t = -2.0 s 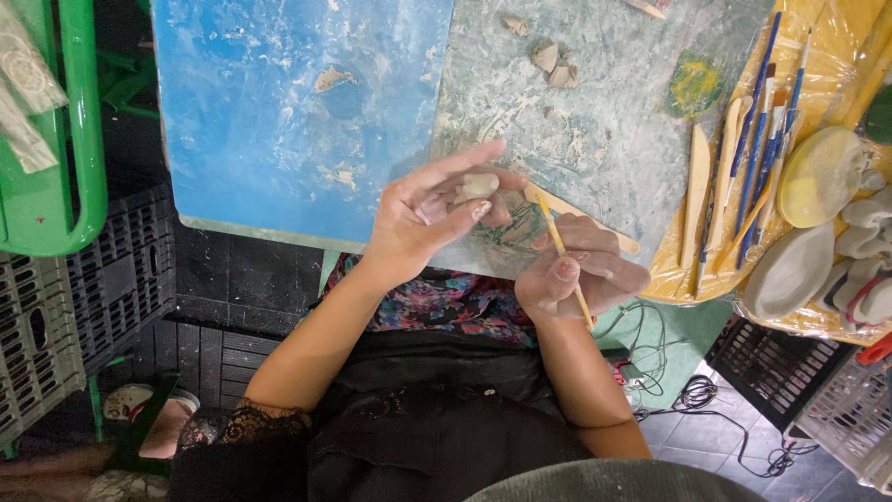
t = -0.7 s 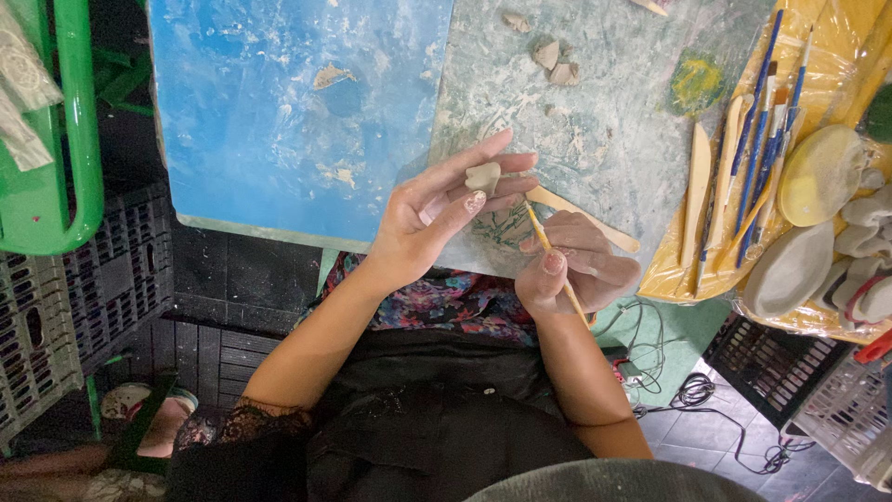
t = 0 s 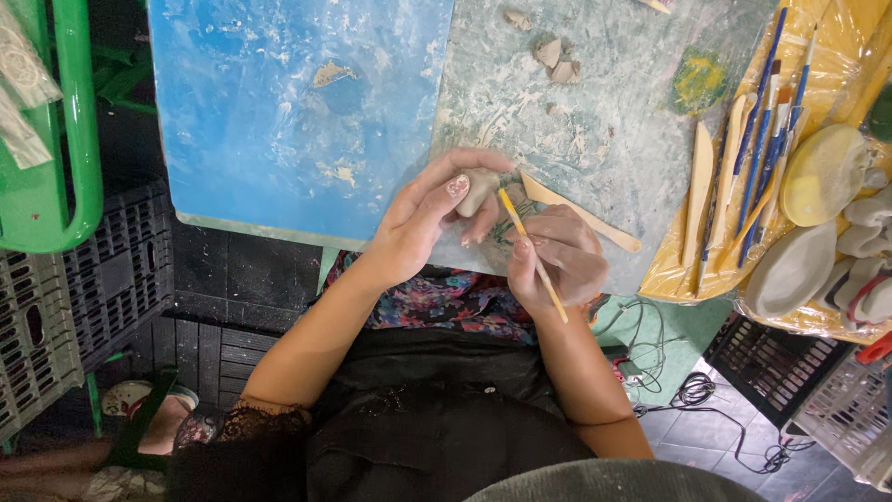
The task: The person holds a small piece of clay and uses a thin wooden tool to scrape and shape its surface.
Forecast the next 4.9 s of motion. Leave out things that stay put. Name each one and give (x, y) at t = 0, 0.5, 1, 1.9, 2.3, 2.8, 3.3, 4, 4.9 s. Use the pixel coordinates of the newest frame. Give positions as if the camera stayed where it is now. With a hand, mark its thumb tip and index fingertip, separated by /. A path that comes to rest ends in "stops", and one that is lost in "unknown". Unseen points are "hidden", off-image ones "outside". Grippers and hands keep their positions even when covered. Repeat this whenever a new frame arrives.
thin yellow wooden tool: (532, 255) (519, 251) (514, 255) (504, 248) (518, 247) (520, 251) (500, 261) (528, 251) (516, 251)
right hand: (522, 235)/(538, 241) (507, 223)/(531, 235) (499, 232)/(517, 249) (489, 226)/(509, 237) (505, 222)/(526, 235) (506, 226)/(526, 237) (482, 241)/(499, 254) (519, 233)/(531, 237) (507, 230)/(527, 236)

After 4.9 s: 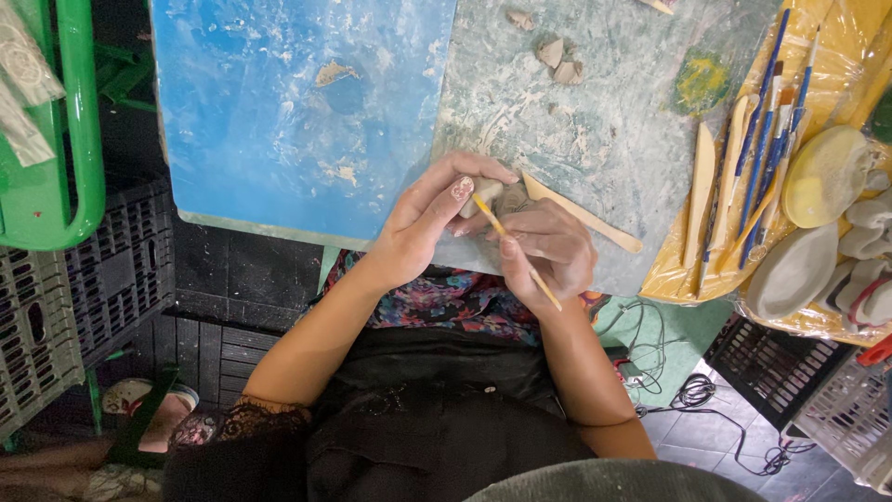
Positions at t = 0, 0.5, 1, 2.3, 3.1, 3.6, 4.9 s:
thin yellow wooden tool: (517, 251) (530, 248) (525, 252) (514, 261) (529, 262) (550, 256) (557, 263)
left hand: (466, 183)/(505, 180) (457, 171)/(508, 191) (459, 172)/(508, 190) (457, 171)/(505, 190) (454, 169)/(508, 192) (469, 177)/(521, 198) (497, 213)/(509, 162)
right hand: (508, 230)/(528, 236) (522, 231)/(522, 237) (516, 232)/(538, 235) (491, 235)/(524, 249) (513, 235)/(541, 247) (535, 236)/(566, 239) (537, 240)/(563, 248)

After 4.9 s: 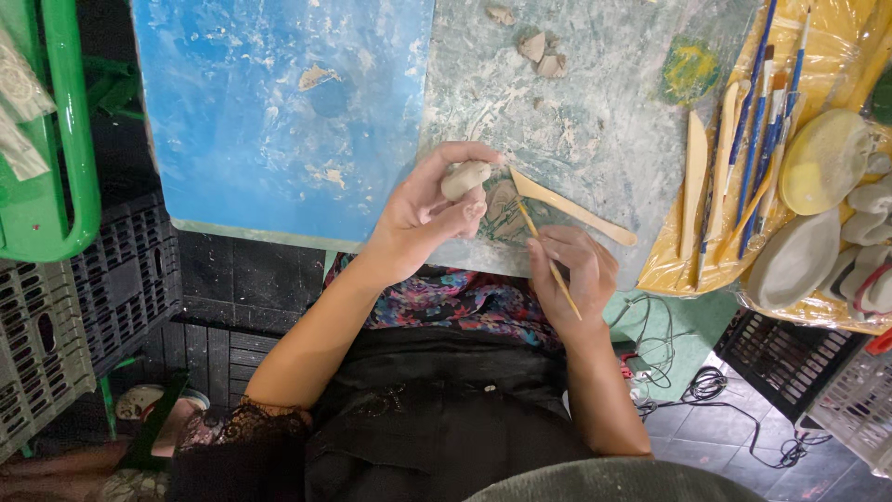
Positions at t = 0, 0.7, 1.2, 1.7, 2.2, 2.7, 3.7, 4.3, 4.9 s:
small grey clay piece: (466, 179) (474, 191) (487, 198) (489, 225) (477, 212) (495, 220) (495, 224) (501, 226) (494, 226)
thin yellow wooden tool: (548, 258) (544, 252) (546, 256) (583, 289) (582, 265) (594, 245) (607, 229) (583, 314) (595, 278)
left hand: (480, 210)/(493, 158) (484, 211)/(505, 178) (489, 218)/(497, 185) (495, 247)/(501, 216) (485, 237)/(494, 210) (503, 244)/(511, 214) (502, 249)/(513, 221) (504, 252)/(517, 216) (496, 250)/(512, 212)
right hand: (528, 236)/(553, 243) (522, 233)/(547, 239) (525, 232)/(545, 238) (574, 279)/(595, 266) (573, 261)/(587, 246) (593, 244)/(601, 235) (590, 224)/(585, 228) (556, 298)/(556, 285) (586, 277)/(565, 260)

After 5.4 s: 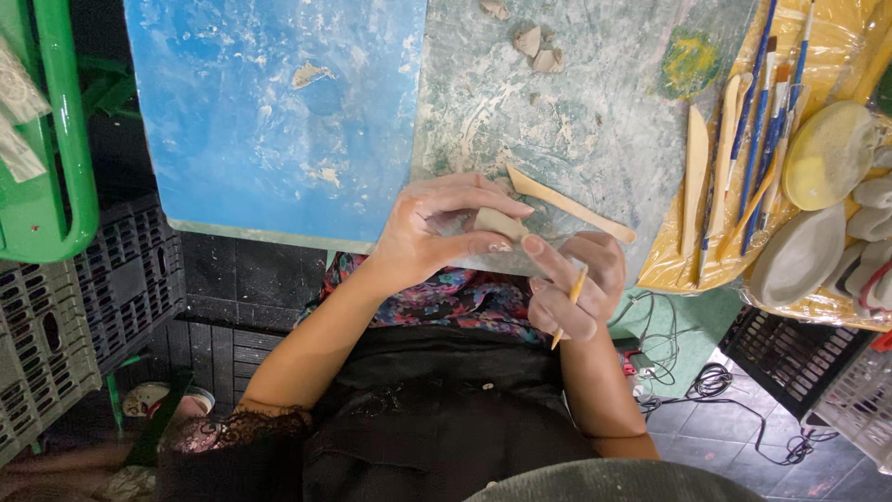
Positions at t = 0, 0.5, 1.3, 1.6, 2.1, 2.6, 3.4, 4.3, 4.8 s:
small grey clay piece: (500, 223) (500, 223) (472, 180) (471, 179) (471, 182) (481, 194) (480, 194) (496, 211) (493, 212)
thin yellow wooden tool: (570, 307) (648, 249) (626, 146) stops
left hand: (504, 253)/(520, 210) (503, 251)/(518, 209) (475, 199)/(496, 162) (474, 198)/(495, 161) (473, 201)/(493, 163) (483, 214)/(500, 176) (483, 215)/(498, 177) (495, 228)/(507, 193) (493, 235)/(504, 197)
right hand: (528, 284)/(548, 285) (612, 222)/(604, 226) (504, 231)/(528, 237) (504, 231)/(526, 239) (508, 252)/(527, 241) (578, 257)/(591, 236) (488, 226)/(517, 215) (520, 213)/(577, 232) (504, 233)/(543, 261)

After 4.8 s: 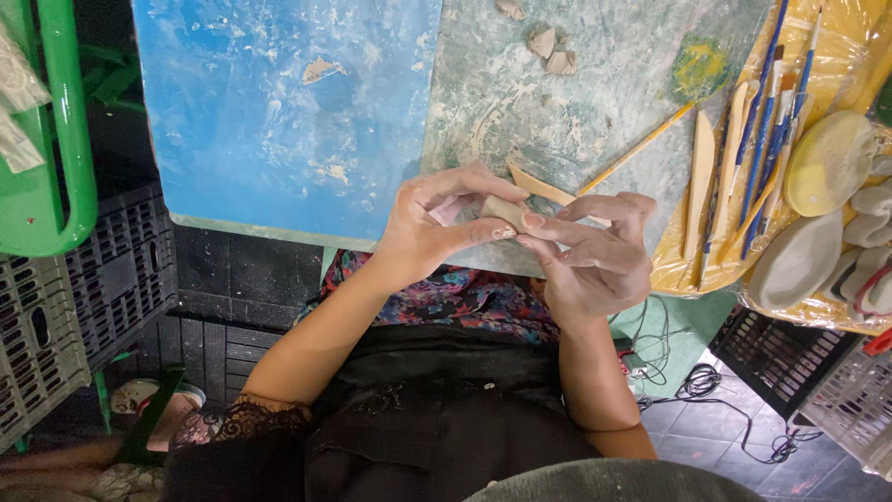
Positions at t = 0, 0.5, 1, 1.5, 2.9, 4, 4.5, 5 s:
small grey clay piece: (505, 212) (501, 209) (507, 205) (506, 208) (500, 205) (492, 186) (494, 184) (505, 185)
left hand: (504, 235)/(516, 197) (502, 231)/(515, 194) (506, 227)/(518, 191) (501, 224)/(511, 191) (497, 222)/(506, 188) (492, 201)/(495, 168) (495, 202)/(496, 164) (506, 205)/(463, 124)
right hand: (515, 233)/(553, 261) (526, 264)/(555, 268) (521, 279)/(551, 267) (508, 278)/(538, 263) (512, 271)/(535, 268) (485, 266)/(508, 252) (498, 268)/(516, 256) (499, 259)/(520, 246)

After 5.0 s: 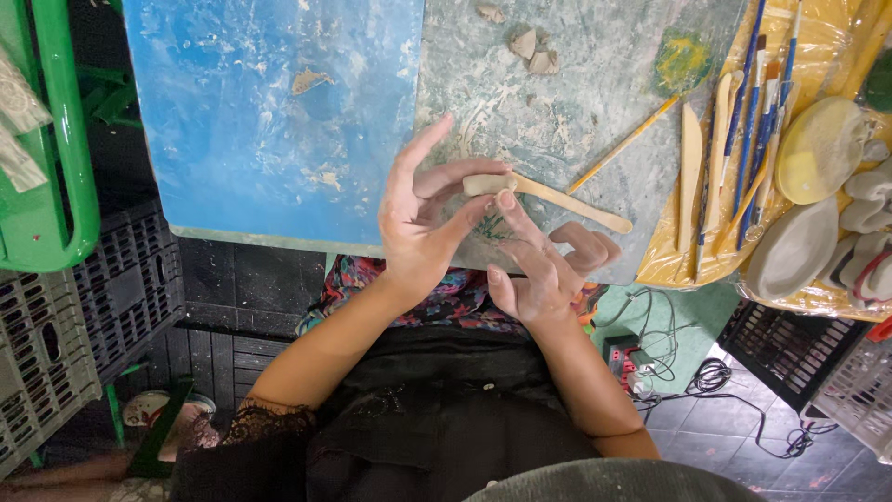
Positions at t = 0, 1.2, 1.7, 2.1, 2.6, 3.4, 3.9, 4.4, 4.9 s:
small grey clay piece: (489, 184) (488, 192) (523, 242) (521, 259) (518, 258) (519, 244) (521, 242) (520, 222) (566, 137)
left hand: (491, 204)/(444, 126) (491, 205)/(460, 141) (519, 258)/(531, 179) (514, 273)/(536, 197) (511, 269)/(532, 198) (512, 259)/(524, 192) (523, 260)/(529, 196) (518, 237)/(512, 182) (563, 165)/(568, 87)
right hand: (488, 258)/(509, 244) (479, 266)/(497, 256) (612, 258)/(593, 246) (605, 288)/(594, 263) (589, 313)/(569, 281) (585, 308)/(575, 275) (573, 309)/(571, 269) (516, 303)/(541, 272) (629, 192)/(680, 179)

